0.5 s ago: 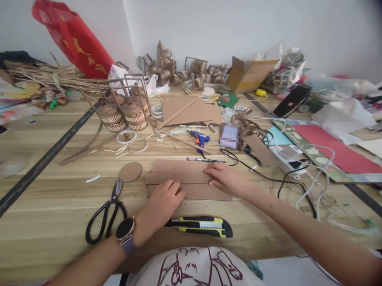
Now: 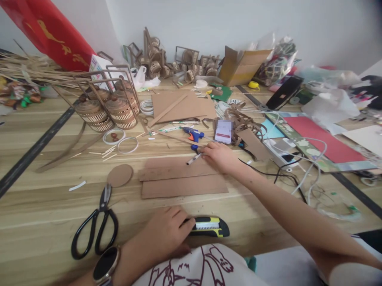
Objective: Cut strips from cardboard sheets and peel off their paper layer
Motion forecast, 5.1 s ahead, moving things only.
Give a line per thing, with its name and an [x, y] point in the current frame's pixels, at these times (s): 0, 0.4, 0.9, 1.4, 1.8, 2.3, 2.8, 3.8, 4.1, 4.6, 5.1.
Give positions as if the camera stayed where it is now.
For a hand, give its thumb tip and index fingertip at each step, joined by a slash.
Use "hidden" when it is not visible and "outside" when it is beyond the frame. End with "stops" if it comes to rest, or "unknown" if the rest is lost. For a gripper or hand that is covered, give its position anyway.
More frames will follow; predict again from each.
yellow and black utility knife: [202, 227] [200, 213] [211, 208] [219, 208] [219, 205] [200, 189] [184, 190] [181, 191] [179, 191] [182, 192] [185, 192]
left hand: [187, 244]/[192, 221] [185, 209]/[189, 204] [171, 192]/[173, 181] [170, 185]/[169, 173] [178, 181]/[175, 165] [178, 171]/[176, 159] [182, 171]/[180, 157] stops
right hand: [202, 156]/[200, 154] [197, 187]/[194, 181] [203, 196]/[211, 212] [210, 202]/[218, 211] [211, 200]/[216, 205] [198, 192]/[195, 190] [189, 193]/[191, 192] [195, 192]/[189, 191] [200, 189]/[190, 190] [202, 189]/[192, 190] [203, 188]/[195, 193]

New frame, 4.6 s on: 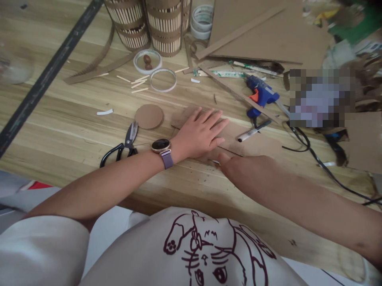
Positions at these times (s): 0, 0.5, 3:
yellow and black utility knife: [218, 164] [221, 165] [241, 176]
right hand: [241, 168]/[224, 164] [243, 168]/[227, 168] [258, 177]/[243, 172]

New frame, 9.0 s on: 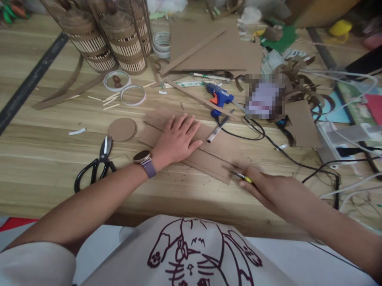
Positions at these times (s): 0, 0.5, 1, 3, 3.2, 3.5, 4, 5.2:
yellow and black utility knife: [247, 180] [195, 159] [193, 158] hidden hidden [259, 190] [223, 176] [187, 158]
left hand: [200, 141]/[198, 123] [187, 123]/[193, 116] [187, 122]/[193, 118] [187, 129]/[193, 124] [187, 130]/[193, 124] [185, 127]/[190, 120] [181, 136]/[179, 120] [182, 137]/[180, 121]
right hand: [241, 182]/[241, 178] [193, 160]/[199, 159] [191, 159]/[196, 157] unknown

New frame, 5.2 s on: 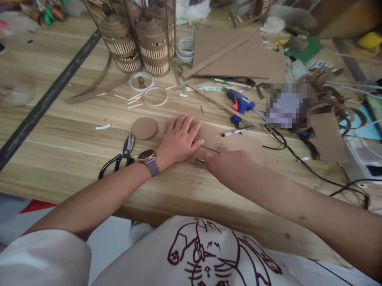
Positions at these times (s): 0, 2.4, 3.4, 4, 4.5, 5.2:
yellow and black utility knife: [204, 161] [305, 199] [274, 199] [273, 197] [230, 181] [206, 175]
rectangular cardboard sheet: [210, 149] [210, 149] [215, 160] [222, 161] [225, 158] [225, 158]
long straight cardboard strip: [214, 143] [214, 143] [220, 139] [228, 139] stops
left hand: [201, 140]/[199, 124] [199, 140]/[198, 124] [206, 140]/[194, 131] [211, 145]/[203, 134] [208, 152]/[210, 140] [208, 154]/[212, 140]
right hand: [226, 165]/[211, 163] [303, 199]/[304, 200] [268, 199]/[264, 192] [266, 196]/[260, 181] [228, 182]/[231, 181] [215, 176]/[212, 175]

